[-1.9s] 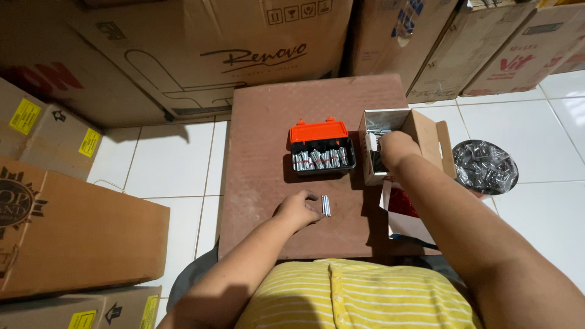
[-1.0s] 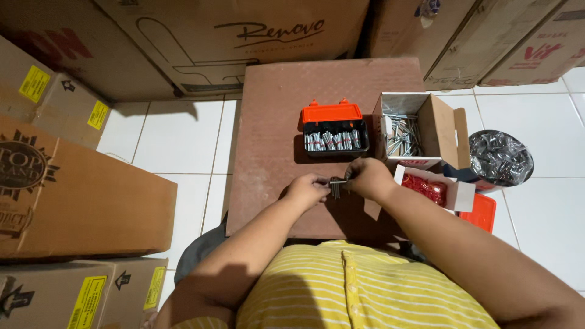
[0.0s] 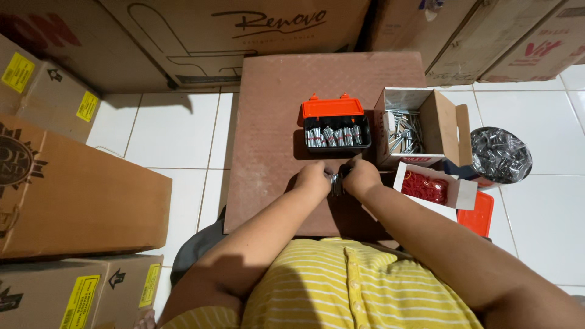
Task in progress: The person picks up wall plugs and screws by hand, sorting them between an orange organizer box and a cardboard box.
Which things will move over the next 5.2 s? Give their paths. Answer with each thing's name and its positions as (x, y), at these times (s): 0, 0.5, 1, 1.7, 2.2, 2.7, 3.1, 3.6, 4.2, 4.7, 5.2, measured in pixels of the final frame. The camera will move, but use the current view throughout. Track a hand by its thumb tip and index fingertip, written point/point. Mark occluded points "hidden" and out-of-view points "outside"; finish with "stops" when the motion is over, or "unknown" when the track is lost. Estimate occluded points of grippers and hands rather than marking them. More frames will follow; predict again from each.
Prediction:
left hand: (329, 174)/(328, 173) (325, 180)/(326, 174) (318, 184)/(322, 178) (318, 185)/(321, 178) (318, 185)/(321, 177) (319, 187)/(321, 178) (317, 187)/(321, 179) (318, 188)/(321, 180) (317, 187)/(320, 180) (324, 196)/(323, 177) (324, 200)/(324, 173)
right hand: (343, 178)/(339, 176) (345, 176)/(343, 164) (410, 139)/(410, 130) (389, 154)/(389, 149) (403, 145)/(404, 144) (414, 142)/(414, 142) (413, 141)/(411, 139) (399, 137)/(400, 139) (405, 138)/(404, 139) (355, 167)/(352, 157) (337, 181)/(334, 174)

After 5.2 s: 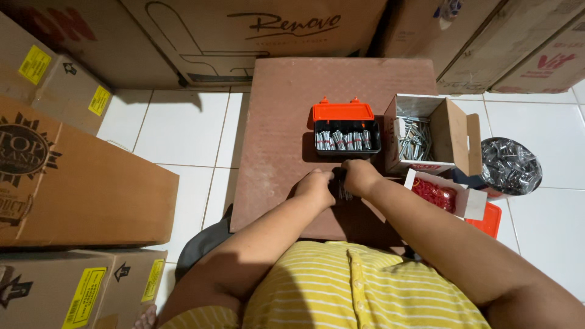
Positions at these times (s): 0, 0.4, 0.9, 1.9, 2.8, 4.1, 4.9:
right hand: (345, 185)/(342, 179) (354, 185)/(353, 175) (395, 149)/(399, 145) (404, 153)/(410, 158) (402, 146)/(409, 134) (351, 186)/(353, 185) (353, 188)/(358, 184)

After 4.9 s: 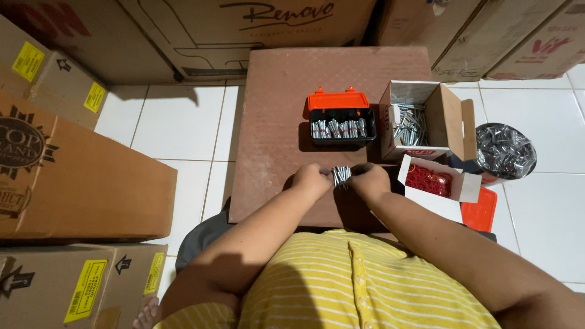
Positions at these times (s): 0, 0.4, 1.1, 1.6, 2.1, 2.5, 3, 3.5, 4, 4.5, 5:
bunch of silver screws: (341, 176) (341, 173) (338, 175) (337, 173) (334, 172) (340, 193) (330, 200) (321, 175) (318, 174) (323, 175) (332, 189)
left hand: (327, 180)/(330, 175) (339, 179)/(339, 171) (341, 178)/(339, 171) (348, 165)/(345, 162) (337, 162)/(340, 163) (353, 183)/(351, 181) (338, 188)/(338, 194) (327, 168)/(329, 179) (323, 167)/(326, 165) (334, 167)/(332, 164) (341, 183)/(344, 177)
right hand: (349, 174)/(354, 171) (343, 177)/(347, 176) (339, 177)/(338, 169) (340, 174)/(339, 165) (332, 189)/(337, 164) (336, 210)/(333, 171) (328, 237)/(327, 187) (348, 177)/(347, 171) (350, 184)/(352, 182) (335, 188)/(338, 167) (330, 205)/(329, 175)

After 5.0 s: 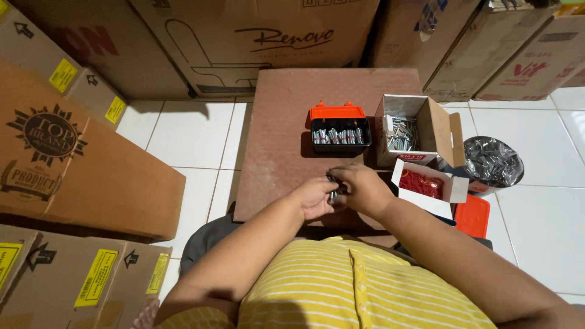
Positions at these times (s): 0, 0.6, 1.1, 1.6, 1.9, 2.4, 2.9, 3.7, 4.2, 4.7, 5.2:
bunch of silver screws: (333, 188) (331, 185) (343, 178) (345, 173) (349, 171) (335, 170) (329, 167) (367, 153) (355, 156) (363, 168) (348, 158)
red rubber band: hidden hidden hidden hidden hidden hidden hidden (381, 151) (371, 157) (360, 166) (360, 164)
left hand: (341, 185)/(344, 179) (336, 188)/(338, 184) (343, 198)/(341, 161) (342, 183)/(341, 171) (339, 184)/(336, 180) (328, 182)/(329, 172) (324, 179)/(325, 170) (373, 160)/(367, 164) (362, 162)/(357, 171) (353, 182)/(359, 165) (354, 161)/(356, 172)
right hand: (331, 199)/(330, 172) (327, 202)/(327, 171) (340, 187)/(339, 181) (338, 179)/(338, 174) (341, 174)/(342, 168) (426, 178)/(425, 173) (418, 183)/(421, 177) (380, 157)/(382, 147) (382, 150)/(369, 143) (356, 176)/(355, 162) (388, 164)/(385, 174)

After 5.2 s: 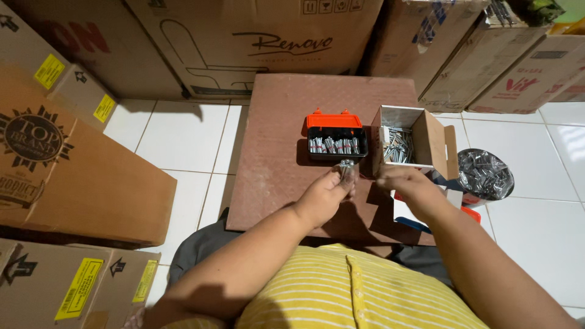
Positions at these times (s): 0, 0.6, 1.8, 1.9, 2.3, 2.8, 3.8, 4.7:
bunch of silver screws: (346, 173) (363, 186) (367, 189) (364, 183) (353, 174) (366, 184) (365, 181) (352, 179)
red rubber band: (358, 179) (358, 186) (364, 191) (362, 187) (354, 179) (362, 184) (360, 180) (352, 180)
left hand: (353, 177)/(355, 188) (348, 196)/(353, 185) (365, 201)/(364, 210) (365, 193)/(363, 202) (357, 180)/(356, 187) (348, 196)/(355, 190) (345, 189)/(358, 177) (354, 183)/(355, 190)
right hand: (386, 180)/(383, 189) (352, 196)/(354, 178) (365, 197)/(361, 180) (363, 198)/(363, 167) (408, 190)/(409, 196) (368, 198)/(366, 169) (386, 174)/(368, 154) (372, 186)/(368, 180)

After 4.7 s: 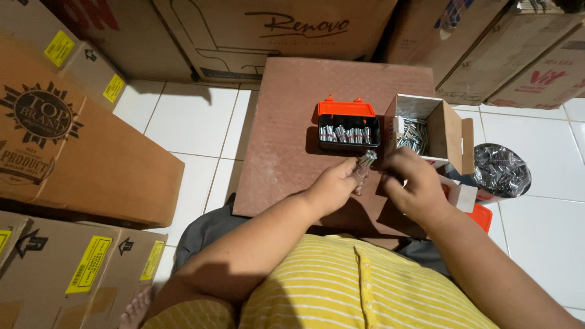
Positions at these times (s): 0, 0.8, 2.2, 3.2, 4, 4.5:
bunch of silver screws: (363, 167) (376, 175) (377, 170) (372, 179) (354, 182) (335, 129)
left hand: (365, 172)/(365, 179) (355, 183)/(363, 175) (357, 178)/(374, 161) (355, 183)/(355, 182) (358, 189)/(355, 180) (326, 164)/(326, 144)
right hand: (384, 176)/(381, 169) (385, 185)/(379, 156) (418, 167)/(391, 158) (373, 186)/(374, 168) (363, 196)/(362, 184) (339, 136)/(344, 129)

